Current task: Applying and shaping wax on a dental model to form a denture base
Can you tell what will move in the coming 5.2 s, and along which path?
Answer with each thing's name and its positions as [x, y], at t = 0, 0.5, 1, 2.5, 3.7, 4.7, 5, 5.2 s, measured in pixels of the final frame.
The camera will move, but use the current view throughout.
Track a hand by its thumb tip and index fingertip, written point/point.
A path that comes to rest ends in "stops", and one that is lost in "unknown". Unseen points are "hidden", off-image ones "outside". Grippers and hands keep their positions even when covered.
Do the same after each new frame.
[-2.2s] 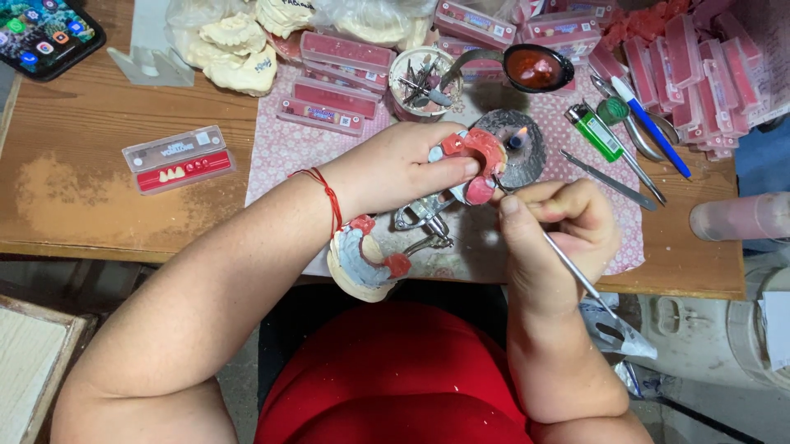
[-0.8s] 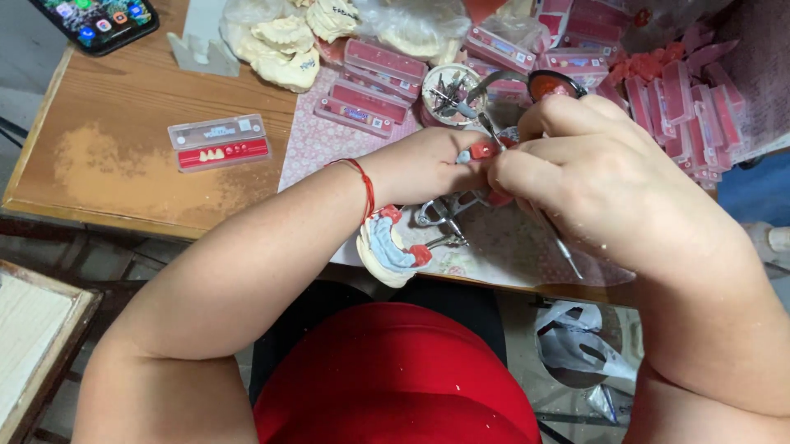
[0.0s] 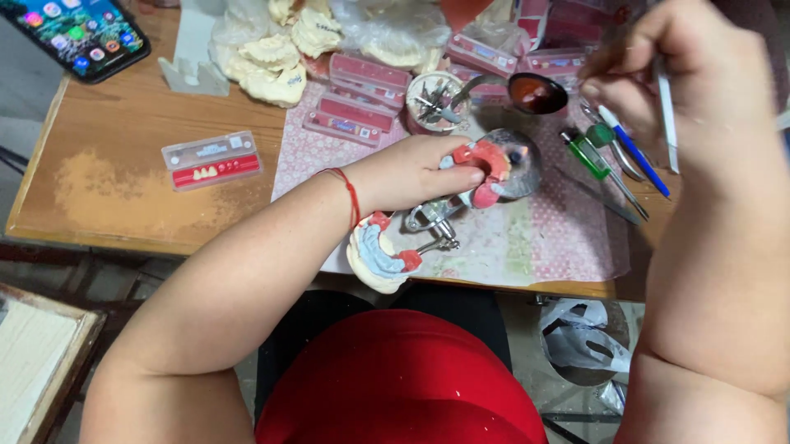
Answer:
thin metal wax spatula: [664, 99] [628, 117] [650, 124] [537, 239] [542, 234] [555, 229] [566, 233] [503, 205]
right hand: [581, 78]/[633, 68] [608, 78]/[643, 67] [621, 112]/[631, 107] [517, 218]/[541, 232] [517, 211]/[546, 226] [522, 204]/[555, 219] [531, 228]/[527, 201] [488, 186]/[488, 197]

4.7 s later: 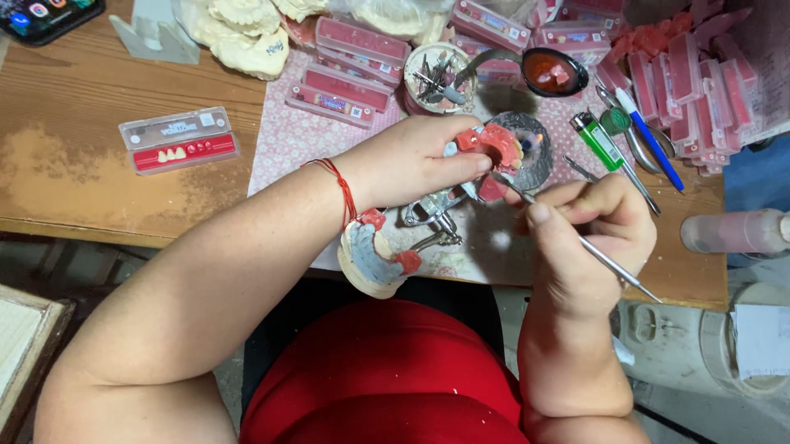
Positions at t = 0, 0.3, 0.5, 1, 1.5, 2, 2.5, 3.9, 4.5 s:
thin metal wax spatula: [575, 237] [595, 248] [520, 209] [496, 195] [671, 69] [643, 77] [525, 182] [453, 129] [661, 70]
left hand: [484, 164]/[491, 156] [482, 163]/[482, 161] [486, 164]/[476, 160] [486, 168]/[497, 151] [483, 163]/[489, 156] [483, 164]/[475, 162] [483, 173]/[480, 162] [486, 182]/[479, 180] [484, 165]/[496, 155]
right hand: [539, 206]/[576, 225] [554, 240]/[549, 206] [502, 186]/[502, 199] [488, 168]/[470, 173] [605, 50]/[652, 40] [579, 61]/[636, 48] [490, 173]/[502, 177] [462, 162]/[487, 158] [638, 50]/[651, 36]

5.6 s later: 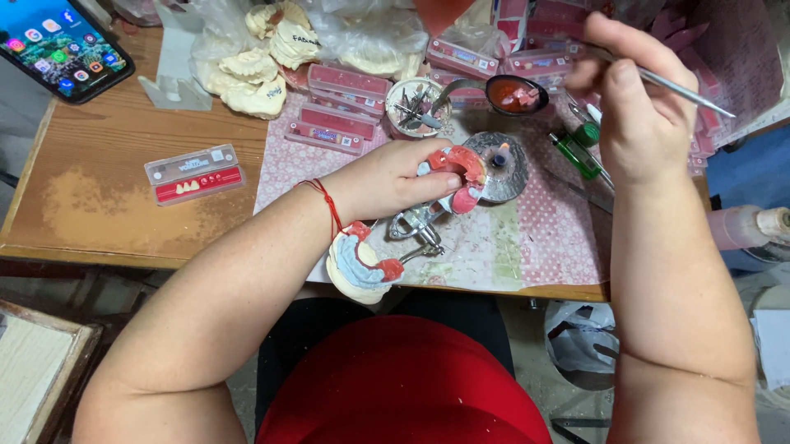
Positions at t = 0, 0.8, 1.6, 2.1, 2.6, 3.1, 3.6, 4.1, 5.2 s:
thin metal wax spatula: [652, 78] [600, 118] [606, 135] [642, 142] [545, 195] [559, 197] stops
plastic squeeze bottle torch: [748, 226] [748, 226] [748, 226] [748, 226] [748, 226] [748, 226] [754, 231] [518, 229] [505, 230]
left hand: [453, 180]/[462, 173] [456, 179]/[465, 172] [457, 180]/[470, 169] [457, 181]/[468, 171] [441, 202]/[449, 163] [453, 196]/[471, 167] [451, 216]/[466, 175] [443, 211]/[465, 151] [444, 216]/[466, 159]
right hand: [617, 62]/[598, 21] [614, 105]/[587, 108] [600, 139]/[596, 121] [644, 147]/[634, 132] [568, 210]/[563, 203] [686, 287]/[673, 277] [687, 232]/[743, 227] [478, 263]/[526, 207] [478, 254]/[509, 208]

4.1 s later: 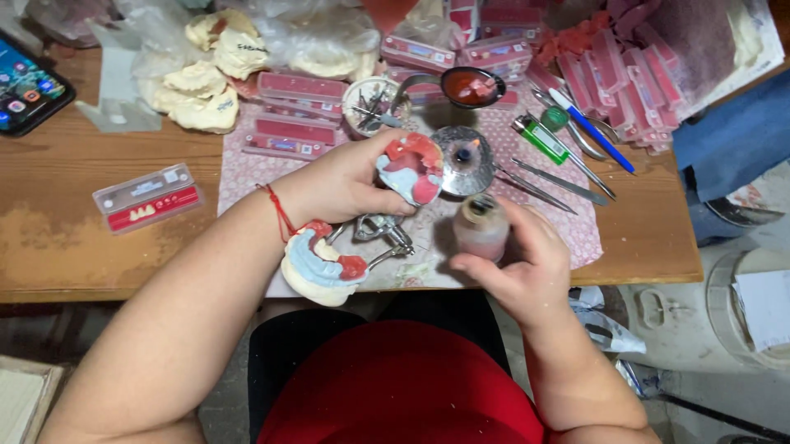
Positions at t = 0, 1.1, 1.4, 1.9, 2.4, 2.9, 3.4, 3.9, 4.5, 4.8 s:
flat-handled metal scalpel: [562, 183] [562, 183] [562, 183] [562, 183] [550, 173] [585, 187] [578, 243] [507, 216] [505, 208] [503, 207]
plastic squeeze bottle torch: [481, 228] [476, 229] [577, 222] [693, 214] [700, 214] stops
left hand: [410, 214]/[427, 152] [413, 220]/[428, 159] [408, 222]/[430, 168] [409, 240]/[429, 178] [410, 194]/[427, 186] [418, 180]/[433, 177] [415, 173]/[425, 174] [417, 176]/[418, 183] stops
right hand: [451, 264]/[494, 203] [450, 255]/[476, 206] [554, 249]/[588, 205] [674, 224]/[764, 212] [574, 194]/[567, 184] [598, 203]/[588, 183] [553, 235]/[569, 221] [494, 213]/[497, 202] [494, 198]/[513, 200] [491, 195]/[513, 199]

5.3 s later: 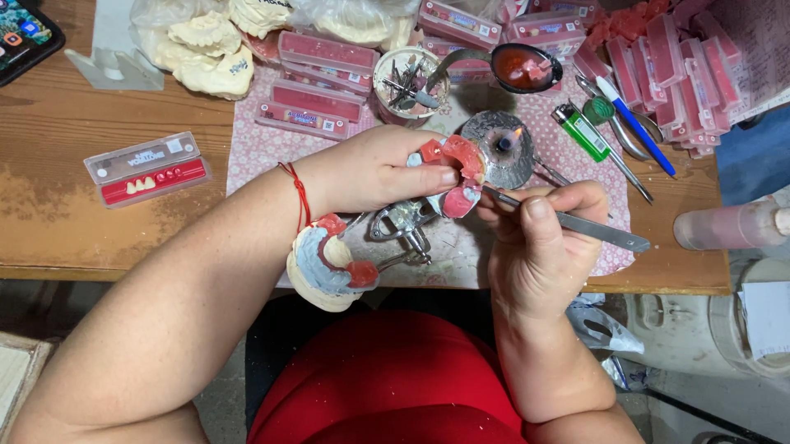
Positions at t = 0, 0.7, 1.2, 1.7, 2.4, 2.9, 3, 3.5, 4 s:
flat-handled metal scalpel: [570, 221] [572, 232] [577, 232] [570, 238] [567, 244] [568, 241] [566, 237] [560, 243] [560, 234]
right hand: [535, 198]/[557, 203] [520, 200]/[552, 215] [518, 200]/[548, 211] [513, 205]/[543, 217] [504, 208]/[534, 220] [504, 207]/[535, 217] [503, 208]/[534, 218] [509, 223]/[537, 227] [519, 226]/[544, 221]

